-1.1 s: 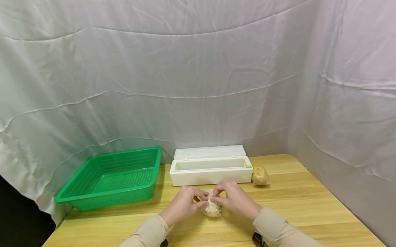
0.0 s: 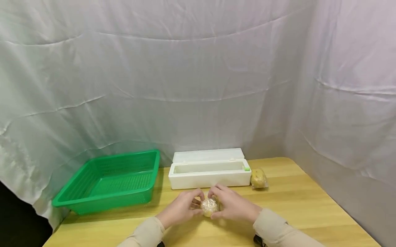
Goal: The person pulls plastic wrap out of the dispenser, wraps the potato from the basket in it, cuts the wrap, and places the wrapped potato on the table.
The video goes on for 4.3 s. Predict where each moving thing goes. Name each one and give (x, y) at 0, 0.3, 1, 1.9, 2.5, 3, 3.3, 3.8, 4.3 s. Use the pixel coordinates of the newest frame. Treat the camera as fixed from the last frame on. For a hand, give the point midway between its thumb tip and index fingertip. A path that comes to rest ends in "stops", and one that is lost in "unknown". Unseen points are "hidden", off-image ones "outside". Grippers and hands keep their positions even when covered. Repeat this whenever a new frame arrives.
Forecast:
plastic-wrapped potato: (209, 207) (210, 205) (214, 210) (216, 206) (215, 207) (215, 207) (215, 206) (216, 206) (247, 195)
left hand: (205, 208) (206, 200) (210, 204) (213, 207) (211, 208) (211, 207) (211, 208) (212, 207) (214, 203)
right hand: (211, 208) (212, 197) (215, 194) (217, 203) (217, 205) (217, 205) (217, 205) (216, 202) (247, 192)

